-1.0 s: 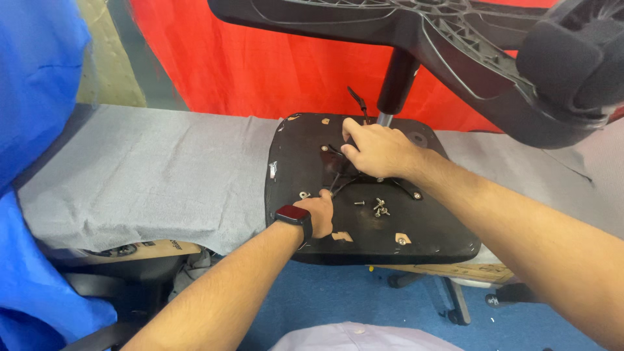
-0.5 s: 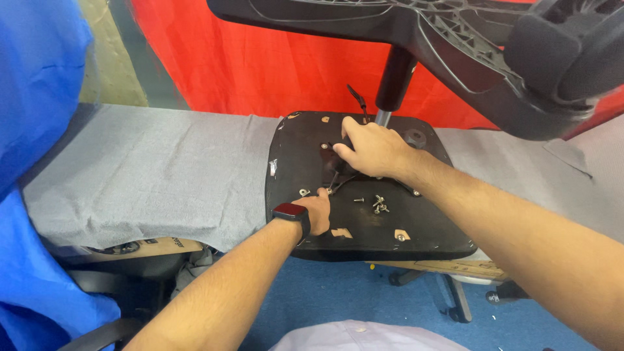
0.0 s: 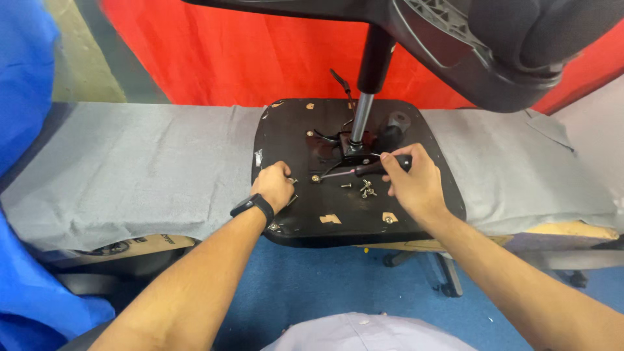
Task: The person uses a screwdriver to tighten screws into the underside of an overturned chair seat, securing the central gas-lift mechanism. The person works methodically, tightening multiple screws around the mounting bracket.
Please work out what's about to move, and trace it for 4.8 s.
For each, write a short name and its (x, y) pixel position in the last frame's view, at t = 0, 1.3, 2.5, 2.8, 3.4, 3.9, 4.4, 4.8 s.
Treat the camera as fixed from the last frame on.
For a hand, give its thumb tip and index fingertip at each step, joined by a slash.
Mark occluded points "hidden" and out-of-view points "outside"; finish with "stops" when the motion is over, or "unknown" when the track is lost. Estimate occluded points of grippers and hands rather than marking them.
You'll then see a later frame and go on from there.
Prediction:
black-handled screwdriver: (369, 169) (365, 198) (384, 193) (361, 181) (344, 180) (337, 181) (326, 179) (332, 181)
small metal washer: (293, 180) hidden hidden hidden (323, 205) (320, 208) (317, 211) (314, 214)
short silver screw: hidden hidden hidden hidden (328, 205) (327, 207) (320, 207) (314, 214)
left hand: (288, 182)/(286, 175) (312, 201)/(314, 201) (341, 193)/(334, 195) (351, 203)/(345, 204) (320, 203)/(322, 200) (328, 204)/(326, 204) (313, 206)/(316, 204) (311, 216)/(313, 214)
right hand: (383, 156)/(394, 161) (394, 207)/(374, 204) (382, 218)/(382, 220) (357, 198)/(360, 208) (337, 203)/(334, 204) (330, 209)/(334, 208) (320, 207)/(328, 205) (332, 202)/(340, 207)

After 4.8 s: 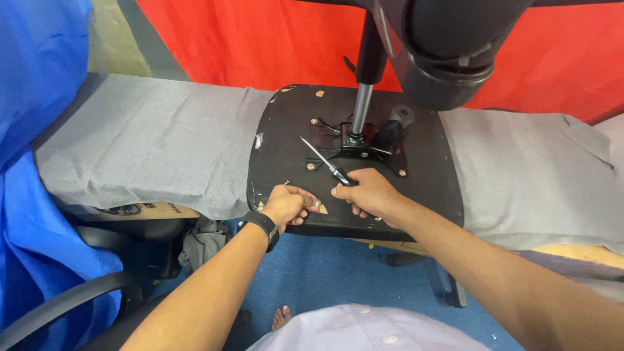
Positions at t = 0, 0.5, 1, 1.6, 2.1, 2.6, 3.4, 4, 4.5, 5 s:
black-handled screwdriver: (335, 172) (342, 175) (353, 174) (347, 181) (342, 180) (332, 181) (337, 189) (345, 181) (349, 182) (351, 187)
left hand: (315, 204)/(317, 203) (313, 209)/(315, 205) (313, 208)/(316, 207) (313, 207)/(317, 205) (312, 208)/(318, 207) (309, 208)/(316, 207) (317, 217)/(318, 214) (307, 205)/(309, 205) (309, 204)/(310, 204) (307, 211)/(308, 210)
right hand: (333, 192)/(341, 198) (342, 193)/(349, 202) (363, 176)/(370, 165) (358, 183)/(352, 172) (347, 185)/(341, 162) (331, 179)/(327, 162) (325, 178)/(341, 168) (341, 167)/(357, 163) (343, 169)/(360, 163) (343, 174)/(360, 167)

